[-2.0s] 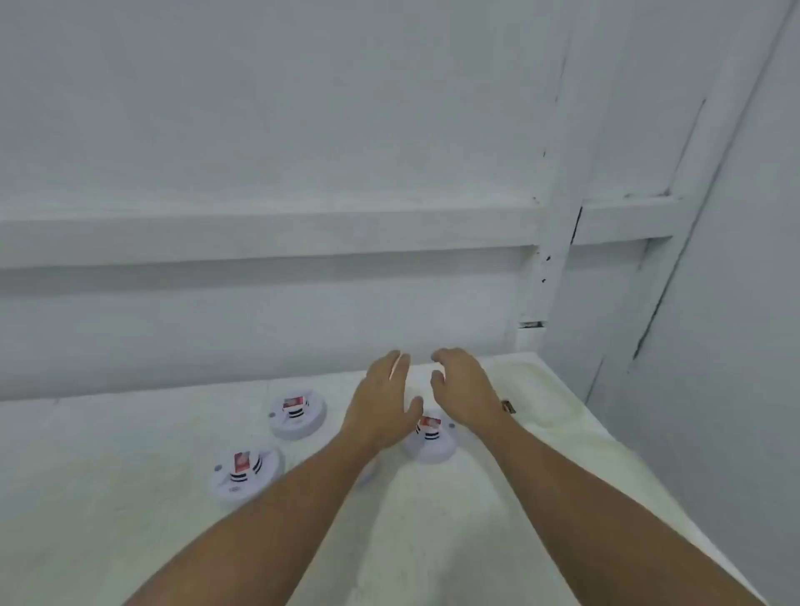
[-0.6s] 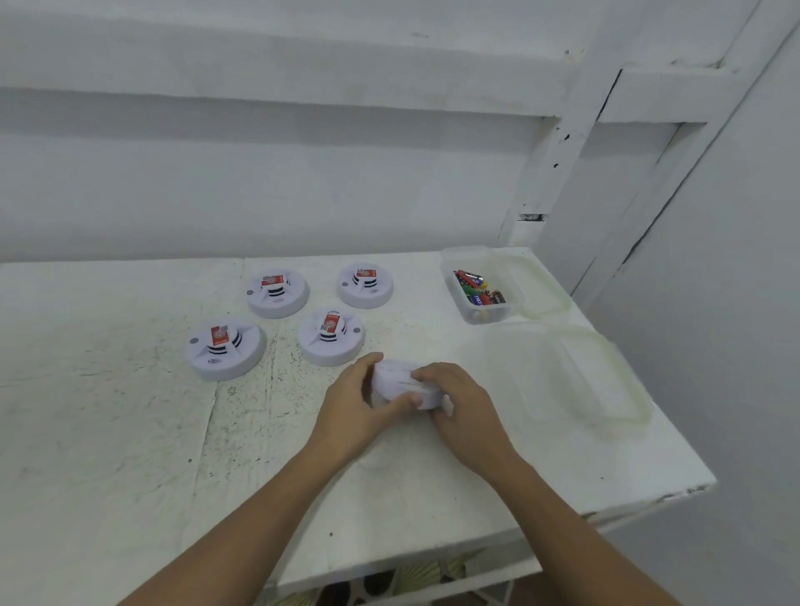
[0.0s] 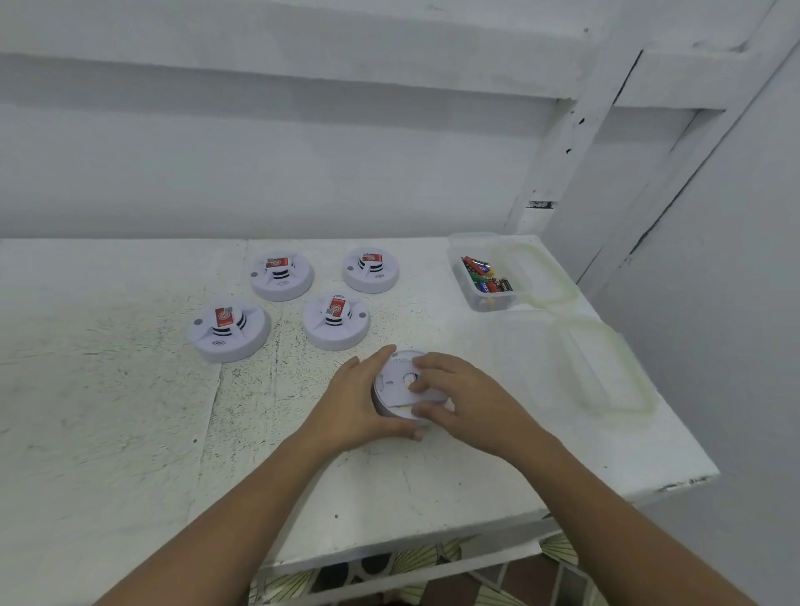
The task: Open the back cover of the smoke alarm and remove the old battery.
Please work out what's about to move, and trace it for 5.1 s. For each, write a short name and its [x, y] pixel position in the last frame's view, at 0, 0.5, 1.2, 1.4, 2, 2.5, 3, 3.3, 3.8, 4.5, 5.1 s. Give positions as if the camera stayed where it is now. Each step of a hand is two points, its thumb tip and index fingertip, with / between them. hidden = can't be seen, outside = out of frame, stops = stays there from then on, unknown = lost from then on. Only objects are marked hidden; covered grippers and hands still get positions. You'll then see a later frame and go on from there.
white plastic back cover: [409, 381] [407, 380] [411, 377] [430, 327] [432, 323] [441, 328] stops
blue and yellow battery: hidden hidden hidden [430, 381] [430, 382] [430, 382] [430, 382] [433, 381] [478, 319] [493, 341] [505, 357]
left hand: [428, 438]/[405, 352] [426, 428]/[398, 351] [427, 429]/[402, 361] [424, 433]/[399, 355] [426, 434]/[406, 362] [427, 430]/[405, 339] [434, 412]/[403, 346] stops
right hand: [417, 399]/[412, 382] [422, 390]/[416, 385] [417, 393]/[420, 372] [423, 340]/[431, 319] [441, 327]/[434, 324] [428, 360]/[426, 361] [430, 362]/[426, 363] [425, 356]/[432, 356] [475, 317]/[482, 308] [515, 347]/[513, 341] [531, 309]/[531, 312]

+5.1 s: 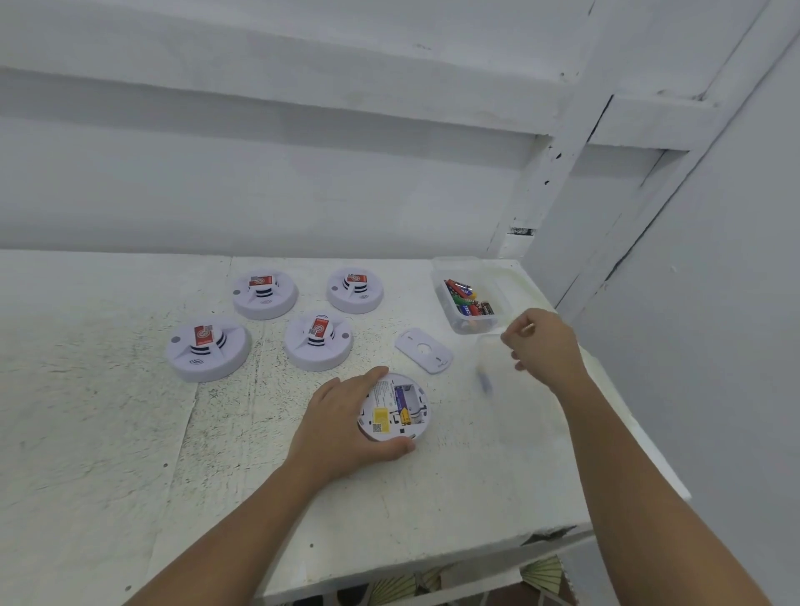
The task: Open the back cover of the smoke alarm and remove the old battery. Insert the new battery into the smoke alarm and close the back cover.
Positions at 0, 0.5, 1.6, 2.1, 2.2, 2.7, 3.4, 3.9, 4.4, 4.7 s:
blue and yellow battery: [402, 405] [401, 405] [401, 403] [431, 382] [461, 359] [501, 410] [492, 406] stops
right hand: [510, 333]/[511, 336] [407, 409]/[398, 405] [406, 414]/[408, 417] [432, 380]/[424, 363] [463, 357]/[455, 343] [510, 407]/[503, 393] [513, 393]/[507, 385] [500, 291]/[493, 298] [475, 298]/[458, 302] [469, 293]/[458, 296]

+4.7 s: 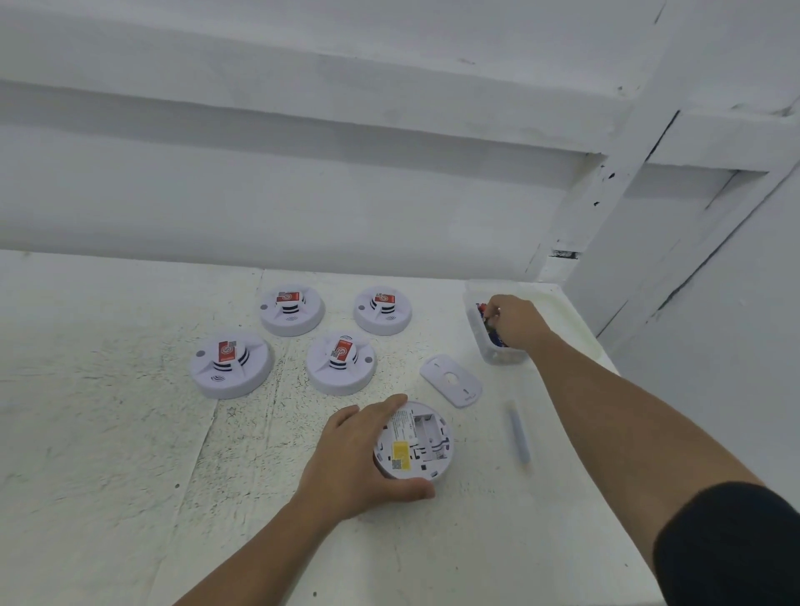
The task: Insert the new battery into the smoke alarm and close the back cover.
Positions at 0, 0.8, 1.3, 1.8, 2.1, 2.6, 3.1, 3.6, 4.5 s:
green battery: hidden hidden [490, 315] [429, 426] [423, 439] [422, 440] [421, 437] [420, 433] [414, 431]
right hand: [503, 321]/[490, 324] [489, 316]/[483, 323] [507, 309]/[501, 308] [438, 429]/[429, 423] [431, 459]/[420, 437] [434, 460]/[424, 440] [433, 453]/[423, 433] [436, 460]/[419, 434] [415, 450]/[436, 416]

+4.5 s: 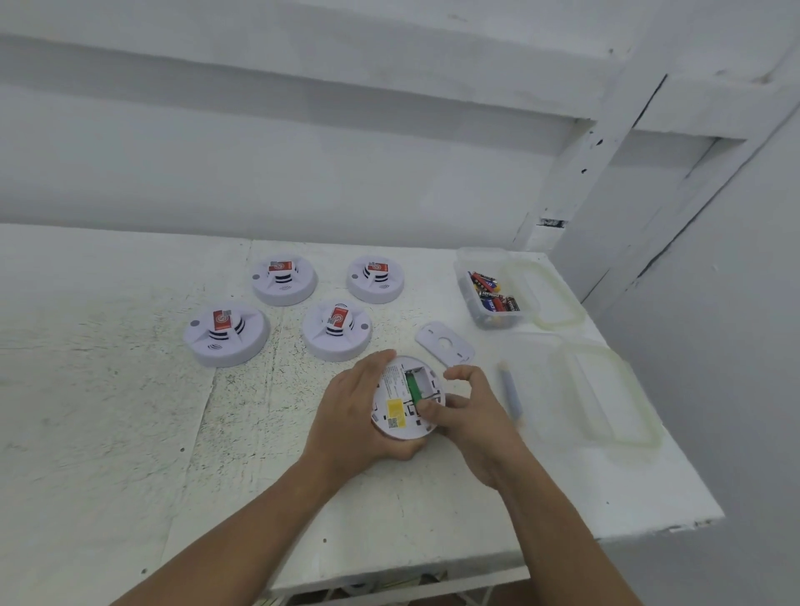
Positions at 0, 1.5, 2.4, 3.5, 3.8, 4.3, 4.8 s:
red battery: hidden hidden [454, 274] [422, 378] [423, 380] stops
left hand: [431, 433]/[393, 354] [429, 428]/[388, 348] [429, 423]/[386, 335] [426, 414]/[388, 347] [426, 413]/[385, 346] [424, 413]/[384, 343] [425, 418]/[387, 349]
right hand: [415, 406]/[434, 375] [504, 268]/[484, 263] [459, 259]/[456, 258] [414, 368]/[409, 363] [414, 369]/[408, 364] [417, 367]/[415, 365] [406, 362]/[398, 366]

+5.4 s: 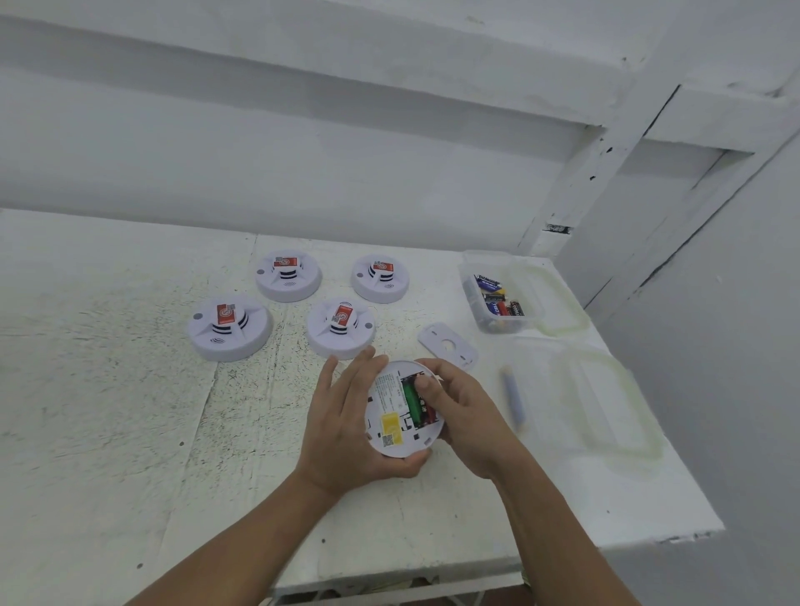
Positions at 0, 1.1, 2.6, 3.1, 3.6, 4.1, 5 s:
white round smoke alarm: [404, 409] [408, 405] [400, 406] [399, 406] [396, 407] [396, 407] [399, 393]
white plastic back cover: [448, 345] [441, 340] [403, 399] [404, 402] [398, 403] [396, 403] [403, 382]
left hand: [430, 439]/[386, 356] [434, 446]/[395, 358] [408, 457]/[399, 378] [409, 458]/[399, 371] [408, 461]/[398, 376] [410, 458]/[398, 380] [391, 391]/[389, 367]
right hand: [418, 376]/[401, 371] [433, 346]/[442, 334] [413, 416]/[409, 404] [418, 418]/[397, 399] [406, 415]/[395, 418] [399, 415]/[390, 412] [416, 432]/[420, 385]

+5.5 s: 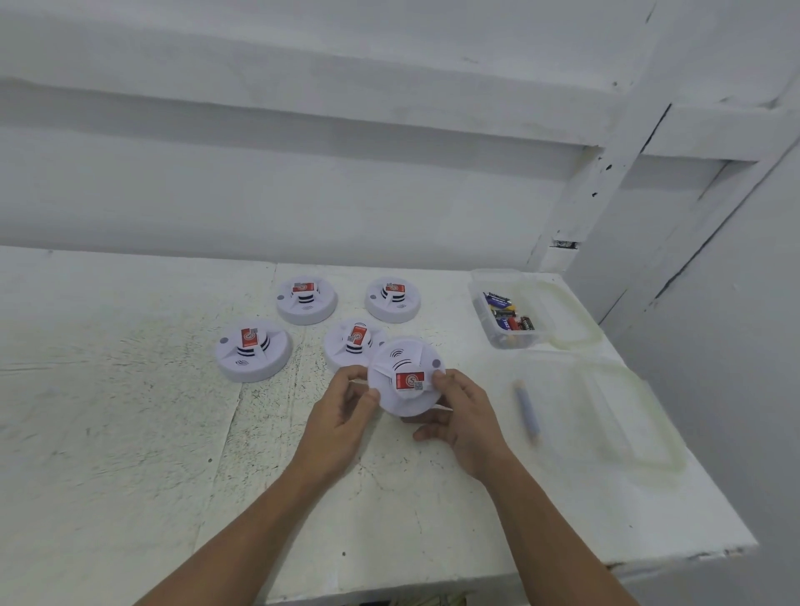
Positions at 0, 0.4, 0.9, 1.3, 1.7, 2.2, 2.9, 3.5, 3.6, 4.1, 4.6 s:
white round smoke alarm: [405, 376] [410, 385] [412, 390] [412, 390] [403, 389] stops
left hand: [377, 389]/[382, 377] [383, 400]/[385, 381] [384, 403]/[384, 389] [383, 404]/[382, 390] [374, 394]/[378, 377] stops
right hand: [431, 370]/[414, 379] [438, 375]/[418, 386] [441, 382]/[423, 396] [441, 381]/[422, 397] [434, 390]/[418, 396] stops

